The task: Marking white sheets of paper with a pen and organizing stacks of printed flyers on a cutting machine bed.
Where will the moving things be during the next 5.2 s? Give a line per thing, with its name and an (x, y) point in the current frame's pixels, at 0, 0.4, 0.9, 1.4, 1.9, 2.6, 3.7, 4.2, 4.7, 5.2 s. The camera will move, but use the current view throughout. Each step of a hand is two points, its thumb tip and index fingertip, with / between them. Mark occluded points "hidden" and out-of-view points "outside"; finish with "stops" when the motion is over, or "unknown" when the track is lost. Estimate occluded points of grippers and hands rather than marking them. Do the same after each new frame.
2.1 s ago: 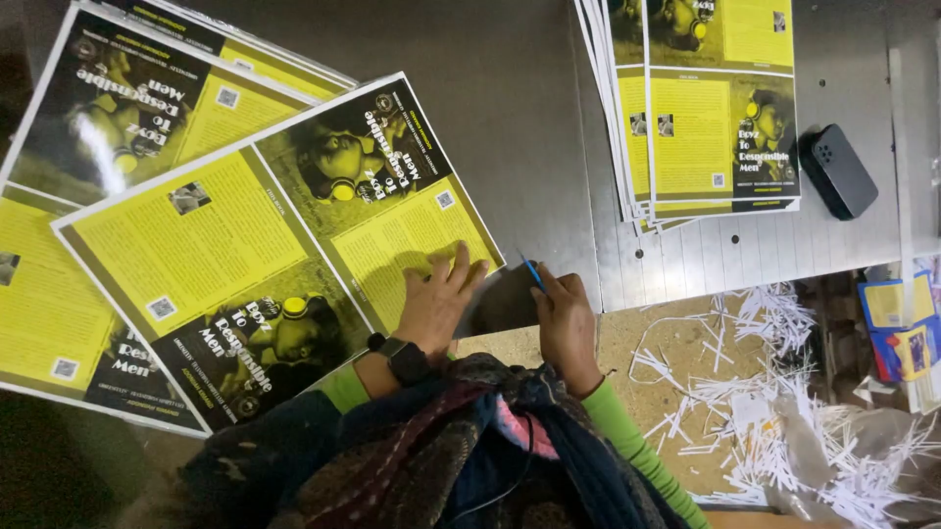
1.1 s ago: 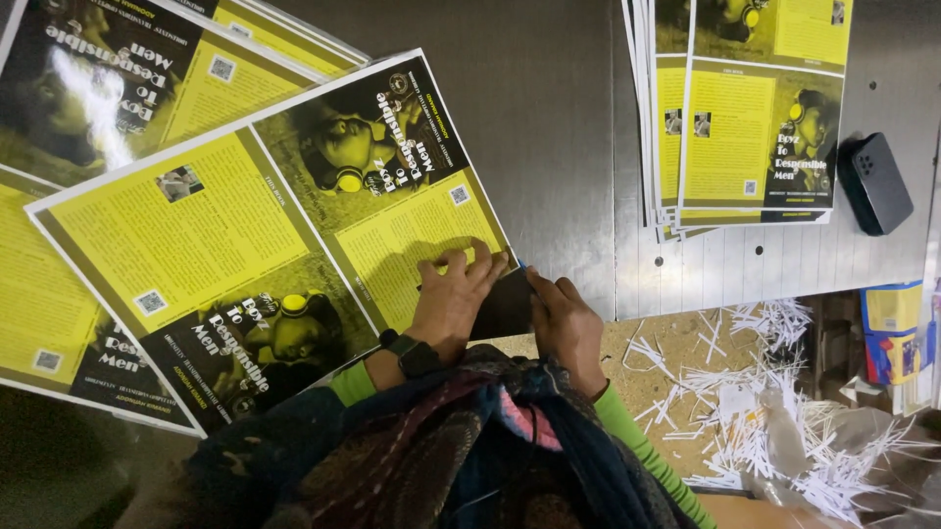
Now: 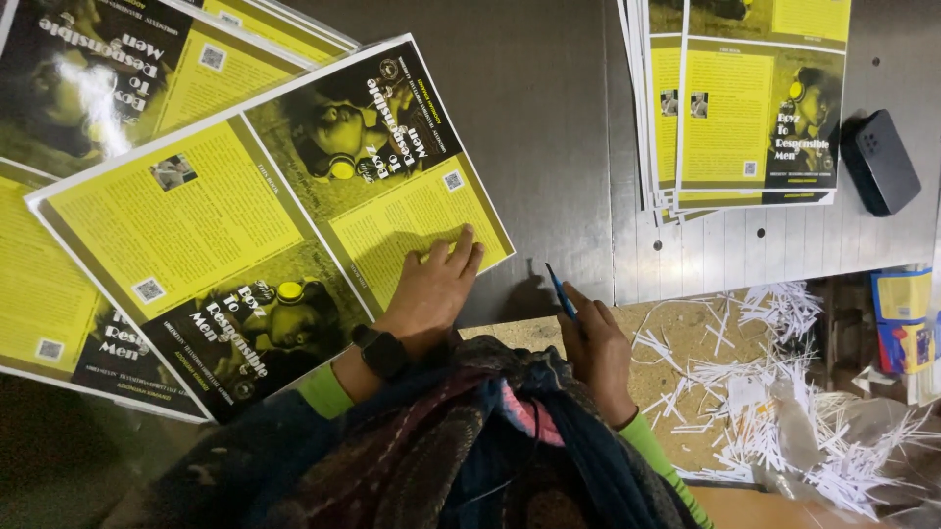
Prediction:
blue pen-style craft knife: (562, 292) (551, 314) (557, 315) (557, 295) (553, 307) (584, 220) (542, 221) (542, 228) (547, 260) (550, 289)
yellow-and-black printed sheet with white back: (279, 226) (277, 229) (296, 227) (309, 224) (310, 238) (329, 80) (375, 116) stops
left hand: (457, 278)/(479, 246) (488, 310)/(492, 273) (443, 294)/(441, 292) (211, 373)/(191, 330) (222, 423)/(269, 384) (476, 261)/(503, 207) (497, 248)/(522, 200) (496, 256)/(524, 201) (499, 255)/(521, 202) (508, 267)/(519, 202)
right hand: (561, 315)/(561, 286) (555, 341)/(560, 332) (558, 328)/(559, 317) (560, 313)/(561, 302) (527, 324)/(540, 294) (534, 236)/(542, 239) (541, 234)/(539, 206) (542, 249)/(537, 225) (546, 281)/(543, 255) (554, 313)/(548, 289)

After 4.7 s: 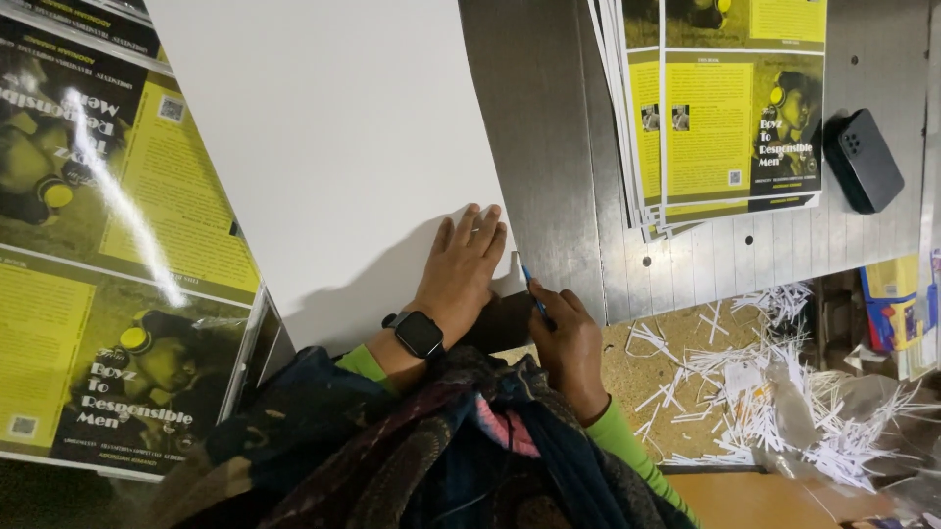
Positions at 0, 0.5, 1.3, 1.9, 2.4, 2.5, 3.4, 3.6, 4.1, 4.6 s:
blue pen-style craft knife: (532, 288) (537, 317) (547, 261) (547, 214) (611, 300) (617, 311) (508, 203) (505, 215) (506, 233) (512, 269)
yellow-and-black printed sheet with white back: (353, 147) (352, 151) (343, 170) (339, 195) (334, 213) (337, 219) (365, 208) stops
left hand: (484, 285)/(502, 230) (494, 296)/(501, 230) (485, 312)/(493, 245) (470, 349)/(483, 279) (442, 354)/(469, 315) (434, 372)/(466, 329) (466, 223)/(470, 150) (461, 220)/(471, 150) (464, 220)/(472, 150) (470, 228)/(470, 152)
right hand: (533, 310)/(529, 284) (543, 340)/(536, 316) (509, 296)/(545, 277) (522, 226)/(544, 225) (592, 313)/(601, 304) (599, 325)/(607, 314) (508, 226)/(505, 194) (508, 236)/(504, 203) (511, 253)/(505, 225) (513, 288)/(508, 262)

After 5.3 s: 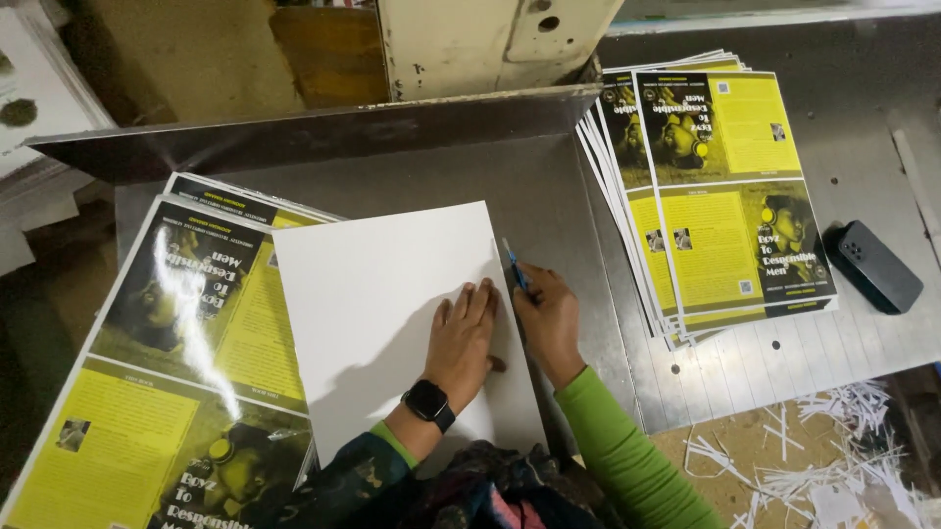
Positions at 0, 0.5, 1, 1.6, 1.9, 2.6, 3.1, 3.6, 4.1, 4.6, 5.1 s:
blue pen-style craft knife: (518, 272) (501, 233) (503, 239) (507, 258) (511, 274) (521, 312) (541, 369) (488, 268) (483, 357) (673, 499) (685, 472)
yellow-and-black printed sheet with white back: (404, 338) (402, 326) (403, 326) (404, 327) (405, 328) (404, 330) (405, 335) (406, 353) (369, 363) (202, 330) (241, 391)
left hand: (482, 358)/(493, 298) (462, 323)/(483, 282) (459, 328)/(486, 267) (470, 340)/(489, 261) (471, 341)/(489, 259) (461, 326)/(491, 262) (488, 350)/(488, 266) (333, 360)/(260, 321) (283, 361)/(261, 350) (72, 459)/outside outside
right hand: (517, 292)/(516, 268) (502, 254)/(501, 230) (504, 255)/(502, 233) (507, 276)/(504, 254) (512, 297)/(508, 272) (524, 331)/(518, 306) (546, 389)/(541, 362) (516, 277)/(496, 253) (516, 359)/(498, 321) (689, 528)/(683, 491) (717, 499)/(691, 498)

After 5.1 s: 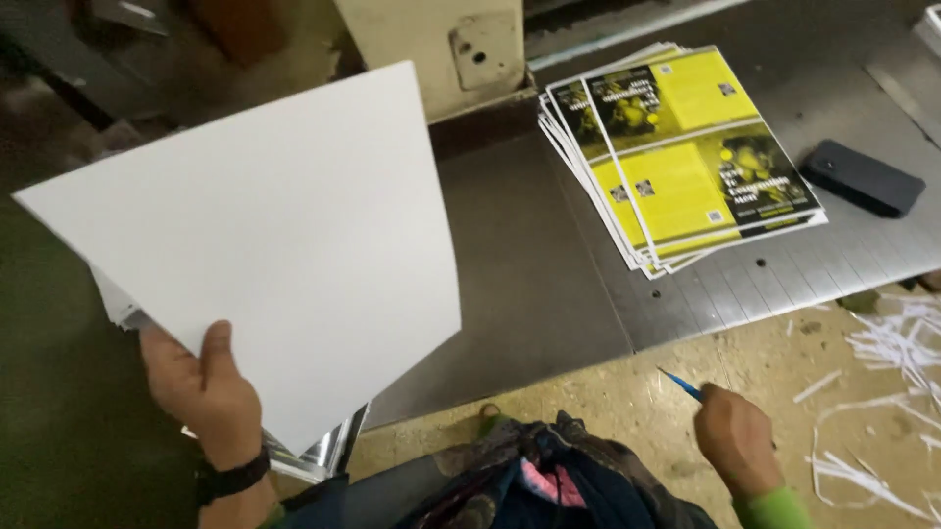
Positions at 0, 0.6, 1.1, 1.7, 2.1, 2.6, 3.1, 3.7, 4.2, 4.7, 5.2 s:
blue pen-style craft knife: (687, 386) (654, 328) (586, 296) (623, 391) (802, 446) (565, 307) (665, 339) (613, 223) (589, 226) (562, 287) (509, 230)
yellow-and-black printed sheet with white back: (287, 242) (366, 239) (354, 249) (321, 199) (344, 201) (339, 158) (378, 215) (461, 242) (430, 269) (428, 308) (402, 318)
left hand: (222, 321)/(178, 304) (277, 282)/(255, 270) (270, 271)/(251, 256) (251, 246)/(234, 236) (264, 230)/(255, 232) (265, 223)/(248, 212) (294, 241)/(288, 241) (364, 231)/(360, 235) (349, 198)/(349, 177) (422, 251)/(420, 237) (478, 264)/(492, 237)
right hand: (718, 404)/(701, 414) (592, 349)/(605, 301) (528, 295)/(532, 292) (593, 388)/(593, 380) (774, 442)/(772, 441) (523, 323)/(541, 283) (647, 349)/(645, 323) (594, 221)/(606, 173) (546, 236)/(549, 232) (559, 306)/(559, 286) (512, 246)/(509, 227)

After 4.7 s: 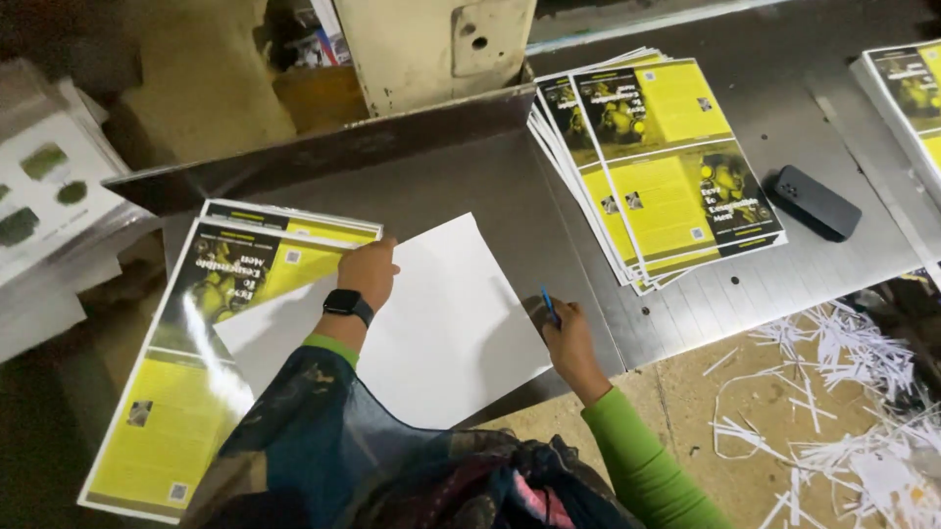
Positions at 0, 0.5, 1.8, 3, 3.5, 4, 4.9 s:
blue pen-style craft knife: (550, 307) (500, 246) (502, 265) (537, 325) (551, 352) (567, 383) (579, 274)
yellow-and-black printed sheet with white back: (404, 331) (374, 344) (376, 346) (372, 346) (372, 342) (368, 338) (424, 357)
left hand: (396, 265)/(393, 247) (460, 280)/(477, 250) (470, 284)/(478, 250) (508, 310)/(478, 249) (508, 310)/(478, 250) (507, 311)/(476, 249) (480, 274)/(473, 270)
right hand: (549, 328)/(546, 305) (502, 264)/(499, 243) (507, 276)/(499, 260) (542, 338)/(532, 321) (556, 364)/(546, 348) (576, 397)/(565, 382) (542, 276)/(547, 268)

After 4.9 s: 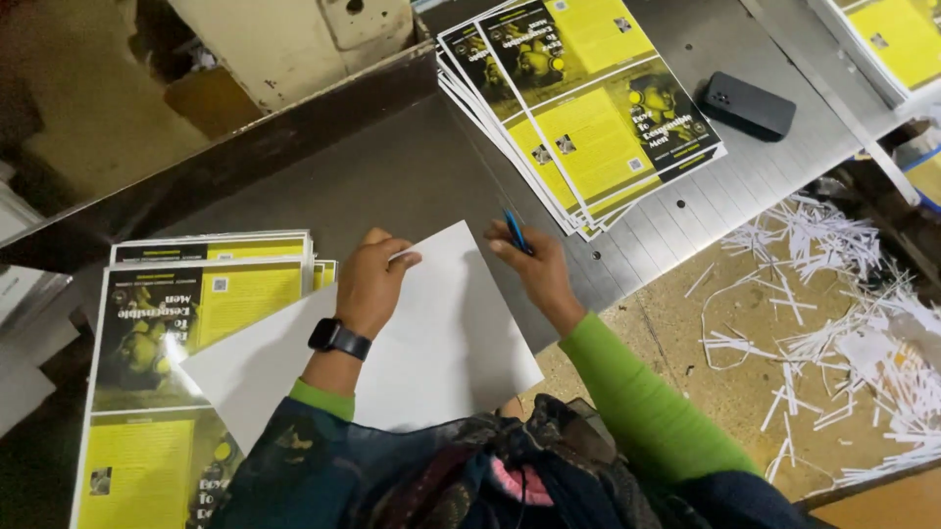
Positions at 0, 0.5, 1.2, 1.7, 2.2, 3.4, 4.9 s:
blue pen-style craft knife: (518, 234) (583, 341) (572, 314) (700, 289) (696, 294) (535, 272) (381, 189)
yellow-and-black printed sheet with white back: (382, 353) (362, 306) (358, 335) (585, 170) (581, 178) (395, 317) (366, 303)
left hand: (420, 256)/(414, 253) (339, 199)/(331, 200) (179, 183)/(192, 168) (277, 309)/(285, 285) (316, 372)/(315, 349) (367, 425)/(394, 393) (368, 244)/(353, 184)
right hand: (480, 245)/(485, 235) (557, 363)/(562, 355) (557, 322)/(542, 307) (656, 287)/(661, 277) (657, 292)/(664, 293) (510, 307)/(514, 285) (389, 201)/(378, 188)

